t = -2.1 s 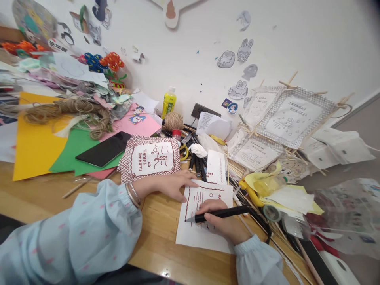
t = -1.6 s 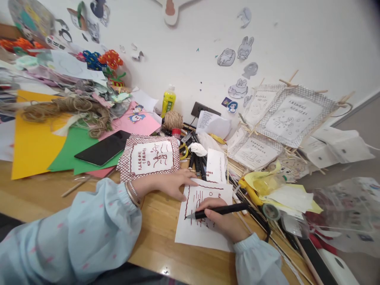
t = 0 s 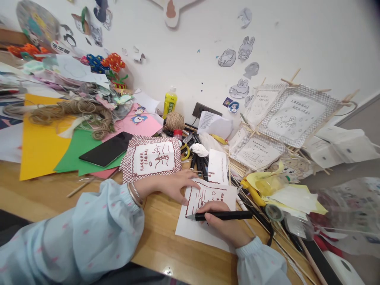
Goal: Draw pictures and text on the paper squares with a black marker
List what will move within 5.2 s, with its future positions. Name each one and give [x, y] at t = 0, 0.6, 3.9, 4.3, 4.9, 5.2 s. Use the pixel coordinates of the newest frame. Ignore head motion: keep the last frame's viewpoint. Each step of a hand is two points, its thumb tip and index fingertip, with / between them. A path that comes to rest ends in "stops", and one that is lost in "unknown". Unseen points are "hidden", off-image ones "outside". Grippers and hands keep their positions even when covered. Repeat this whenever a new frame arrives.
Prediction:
black marker: [221, 215] [220, 217] hidden [242, 199] [246, 198] [246, 199]
white paper square with sailboat drawing: [206, 215] [206, 216] [204, 179] [207, 181] [210, 180] [210, 180]
left hand: [186, 207]/[201, 191] [186, 207]/[201, 191] [197, 167]/[195, 174] [198, 166]/[198, 175] [201, 173]/[195, 180] [201, 172]/[195, 180]

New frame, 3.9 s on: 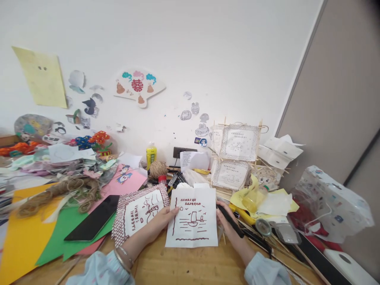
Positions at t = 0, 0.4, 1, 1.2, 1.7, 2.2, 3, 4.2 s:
left hand: [182, 207]/[184, 215] [182, 206]/[187, 215] [186, 212]/[185, 221] [186, 211]/[185, 222] [186, 212]/[185, 223] [186, 213]/[186, 223] [184, 212]/[186, 221] [173, 197]/[182, 199]

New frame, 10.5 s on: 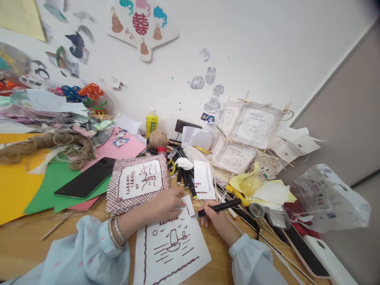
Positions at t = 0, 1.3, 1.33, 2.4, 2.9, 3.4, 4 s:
black marker: [218, 207] [218, 207] [218, 208] [226, 206] [216, 191] [199, 187] [205, 195]
white paper square with sailboat drawing: [171, 243] [171, 243] [171, 243] [169, 232] [173, 228] stops
left hand: [183, 209]/[181, 213] [184, 213]/[182, 212] [183, 213]/[182, 212] [174, 203]/[189, 189] [181, 197]/[189, 187] [195, 195]/[193, 197] [195, 205]/[197, 185]
right hand: [203, 207]/[203, 214] [201, 206]/[201, 214] [201, 207]/[201, 214] [213, 192]/[212, 187] [222, 185]/[225, 178] [207, 176]/[200, 182] [201, 197]/[200, 196]

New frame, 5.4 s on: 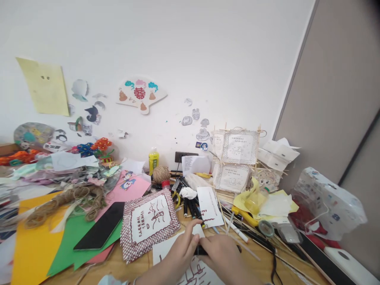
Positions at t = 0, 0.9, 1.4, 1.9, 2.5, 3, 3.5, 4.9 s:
black marker: [211, 250] [212, 243] [217, 223] [219, 222] [222, 203] hidden hidden [223, 203]
crosshatch-bordered card with figure and waves drawing: [150, 221] [150, 221] [150, 221] [149, 219] [173, 211] [207, 216] [211, 217] [211, 227]
crosshatch-bordered card with dense drawing: hidden hidden hidden hidden [140, 229] [162, 213] [166, 209] [179, 206]
left hand: [198, 236]/[203, 223] [202, 241]/[198, 251] [180, 225]/[180, 211] [160, 211]/[160, 201] [187, 216]/[191, 200] [173, 204]/[168, 192] [154, 202]/[157, 189] [176, 203]/[176, 200]
right hand: [200, 253]/[202, 248] [200, 245]/[208, 244] [215, 220]/[212, 219] [216, 220]/[214, 218] [220, 201]/[218, 193] [219, 199]/[218, 197] [225, 201]/[225, 195] [220, 207]/[225, 211]

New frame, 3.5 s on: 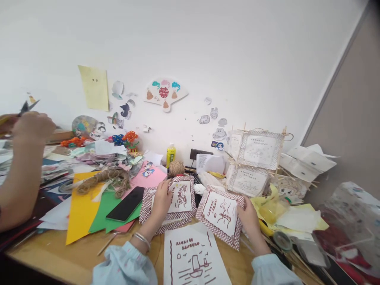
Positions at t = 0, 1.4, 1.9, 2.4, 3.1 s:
crosshatch-bordered card with figure and waves drawing: [221, 214] [220, 223] [241, 195] [205, 198] [205, 220]
crosshatch-bordered card with dense drawing: [179, 199] [191, 198] [191, 199] [187, 203] hidden
left hand: [169, 190]/[172, 180] [189, 195]/[188, 193] [185, 194]/[186, 190] [199, 197]/[195, 192] [199, 204]/[197, 198]
right hand: [238, 202]/[238, 196] [232, 207]/[236, 212] [256, 195]/[250, 190] unknown

